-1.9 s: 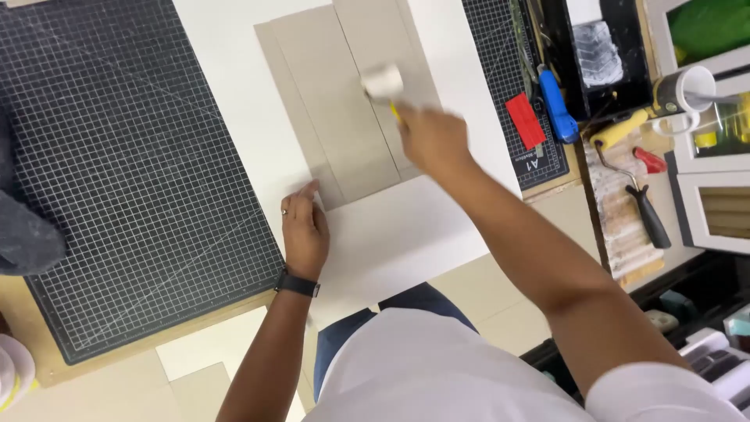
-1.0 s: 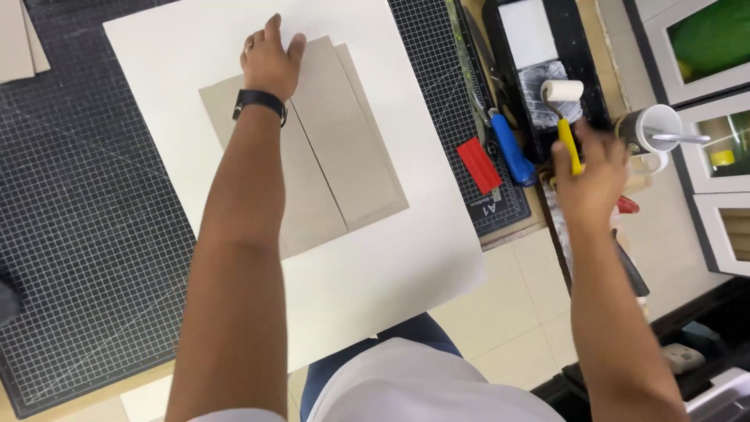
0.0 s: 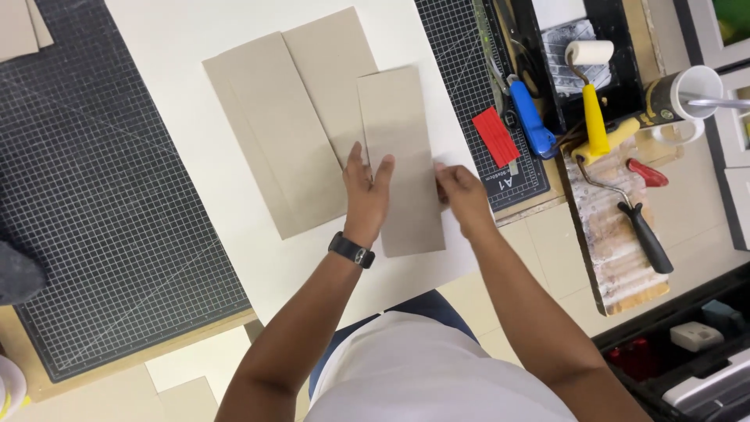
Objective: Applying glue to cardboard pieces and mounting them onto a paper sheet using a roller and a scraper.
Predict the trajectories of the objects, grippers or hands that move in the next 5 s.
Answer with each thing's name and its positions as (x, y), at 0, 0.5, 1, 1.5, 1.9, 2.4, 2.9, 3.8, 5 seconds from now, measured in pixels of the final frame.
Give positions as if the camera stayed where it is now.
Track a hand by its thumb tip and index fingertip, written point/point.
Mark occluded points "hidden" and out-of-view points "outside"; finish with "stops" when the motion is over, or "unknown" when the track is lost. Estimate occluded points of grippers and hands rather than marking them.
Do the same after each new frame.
narrow grey cardboard strip: (401, 161) (447, 153) (436, 88) (417, 81) (415, 81) (415, 81) (415, 82) (415, 80) (415, 74)
left hand: (389, 156)/(357, 144) (403, 129)/(387, 128) (356, 45)/(361, 24) (352, 45)/(359, 18) (353, 46)/(361, 18) (353, 45)/(361, 22) (356, 47)/(361, 22) (390, 78)/(363, 30) (408, 106)/(385, 60)
right hand: (436, 167)/(435, 176) (479, 152)/(441, 149) (412, 101)/(439, 57) (388, 94)/(418, 52) (386, 95)/(416, 53) (385, 97)/(415, 55) (385, 99)/(414, 57) (390, 103)/(414, 63) (414, 108)/(448, 78)

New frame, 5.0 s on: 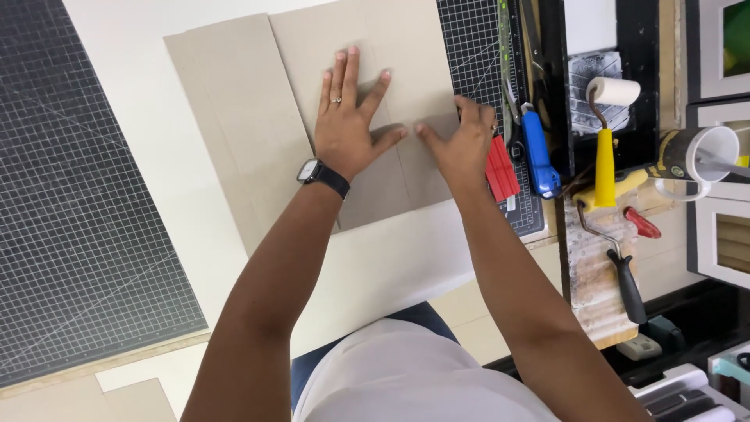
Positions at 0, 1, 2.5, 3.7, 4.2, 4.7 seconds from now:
narrow grey cardboard strip: (422, 91) (424, 103) (424, 103) (382, 161) (239, 308) (66, 278)
narrow grey cardboard strip: (255, 131) (255, 131) (255, 131) (219, 138) (163, 169) (223, 173)
large white paper sheet: (287, 129) (287, 129) (287, 129) (257, 185) (168, 214) (164, 193)
wide grey cardboard panel: (307, 111) (307, 111) (307, 111) (282, 167) (193, 242) (154, 234)
left hand: (410, 129)/(390, 73) (402, 55)/(390, 5) (427, 168)/(408, 127) (218, 385)/(209, 378) outside unknown
right hand: (415, 128)/(457, 99) (410, 138)/(455, 101) (413, 77)/(400, 53) (325, 35)/outside (339, 228)/(339, 185) (303, 316)/(301, 279)

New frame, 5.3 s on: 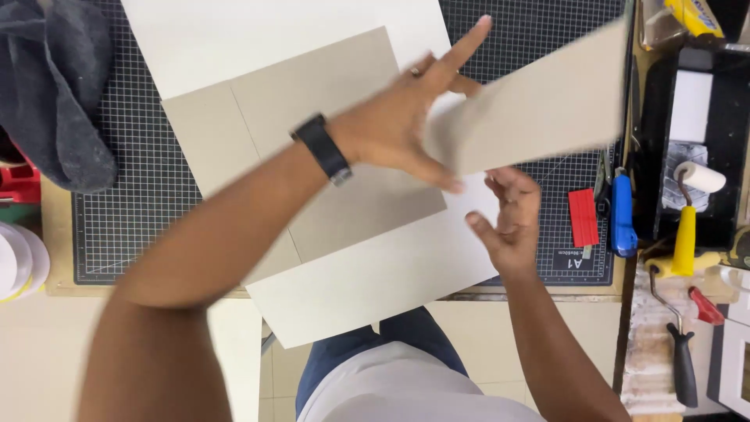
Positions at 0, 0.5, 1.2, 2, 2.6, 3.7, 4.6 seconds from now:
narrow grey cardboard strip: (533, 105) (470, 112) (446, 96) stops
left hand: (455, 195)/(479, 32) (439, 110)/(418, 51) (380, 63)/(390, 34) (381, 63)/(392, 34) (381, 64)/(392, 36) (381, 66)/(390, 36) (443, 162)/(417, 104)
right hand: (476, 214)/(501, 186) (447, 170)/(481, 114) (423, 134)/(447, 97) (419, 132)/(443, 95) (418, 133)/(442, 97) (416, 135)/(442, 99) (435, 146)/(443, 101)

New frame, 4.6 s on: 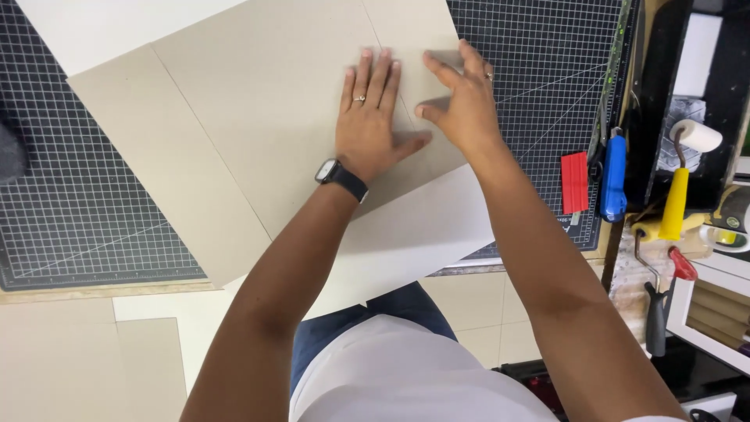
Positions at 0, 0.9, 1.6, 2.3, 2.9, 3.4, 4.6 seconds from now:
narrow grey cardboard strip: (428, 53) (427, 67) (416, 40) (440, 45) stops
left hand: (427, 133)/(396, 64) (433, 157)/(399, 80) (422, 123)/(393, 65) (383, 36)/outside (421, 89)/(394, 25) (418, 94)/(394, 28) (435, 201)/(442, 164)
right hand: (417, 113)/(425, 58) (413, 112)/(462, 37) (410, 102)/(456, 48) (424, 160)/(429, 151) (429, 194)/(434, 172) (423, 81)/(461, 49) outside

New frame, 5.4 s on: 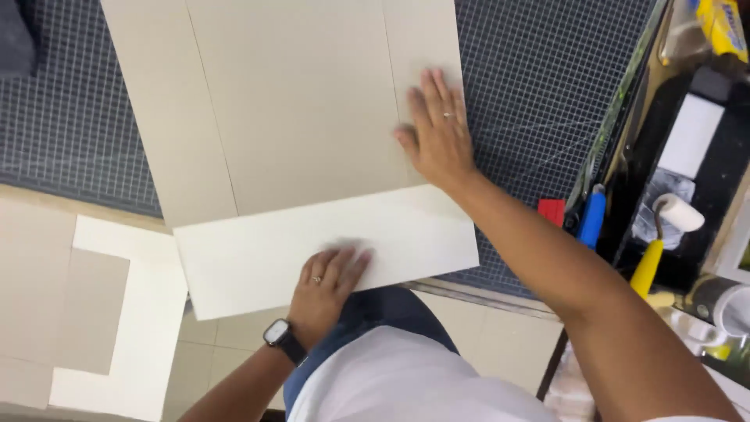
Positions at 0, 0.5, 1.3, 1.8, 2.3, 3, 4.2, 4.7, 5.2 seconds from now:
narrow grey cardboard strip: (173, 105) (167, 130) (146, 177) hidden hidden hidden hidden hidden hidden
narrow grey cardboard strip: (424, 61) (443, 124) (403, 346) hidden hidden hidden hidden hidden hidden
large white paper sheet: (305, 94) (296, 120) (282, 185) (265, 243) (388, 144) (344, 118) stops
wide grey cardboard panel: (302, 80) (303, 121) (274, 226) hidden hidden hidden hidden hidden hidden
red plastic scraper: (551, 212) (551, 212) (545, 230) (546, 242) (542, 251) (449, 175) (436, 157) (409, 241) (437, 238)
left hand: (348, 293)/(366, 264) (332, 294)/(359, 281) (277, 360)/(298, 356) outside/(246, 402) (429, 82)/(456, 33) (416, 167)/(417, 124) (412, 158)/(417, 119) (413, 161)/(420, 122) (426, 174)/(427, 132)
right hand: (393, 140)/(403, 99) (451, 133)/(476, 91) (527, 231)/(559, 220) (544, 249)/(563, 230) (532, 261)/(549, 244) (455, 194)/(452, 180) (451, 171)/(441, 147) (434, 253)/(417, 234) (459, 248)/(448, 227)

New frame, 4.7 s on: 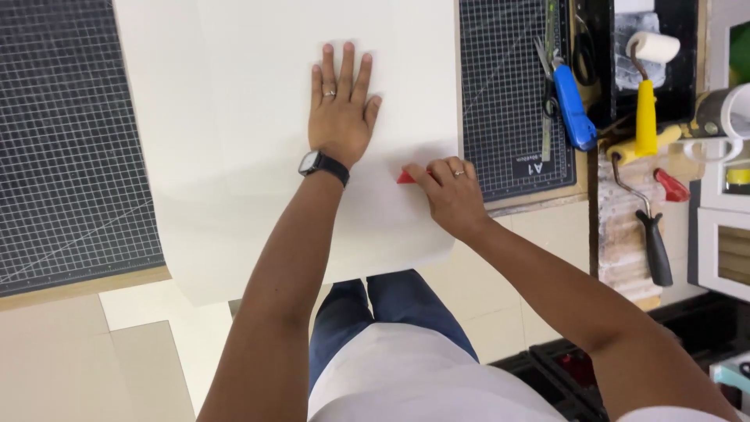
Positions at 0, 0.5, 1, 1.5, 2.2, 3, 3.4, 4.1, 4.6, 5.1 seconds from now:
red plastic scraper: (407, 177) (431, 164) outside outside outside outside (251, 135) (233, 115) (185, 184) (178, 218)
left hand: (377, 99)/(368, 58) (395, 107)/(379, 65) (393, 103)/(377, 61) (394, 71)/(372, 25) (347, 84)/(341, 53) (333, 160)/(309, 119) (339, 208)/(331, 176) (329, 248)/(315, 211) (327, 250)/(314, 217) (321, 250)/(310, 221)
right hand: (435, 180)/(412, 169) (456, 165)/(438, 149) outside outside outside (252, 10)/outside (281, 142)/(247, 119) (267, 140)/(244, 127) (210, 167)/(183, 150) (208, 207)/(177, 200)

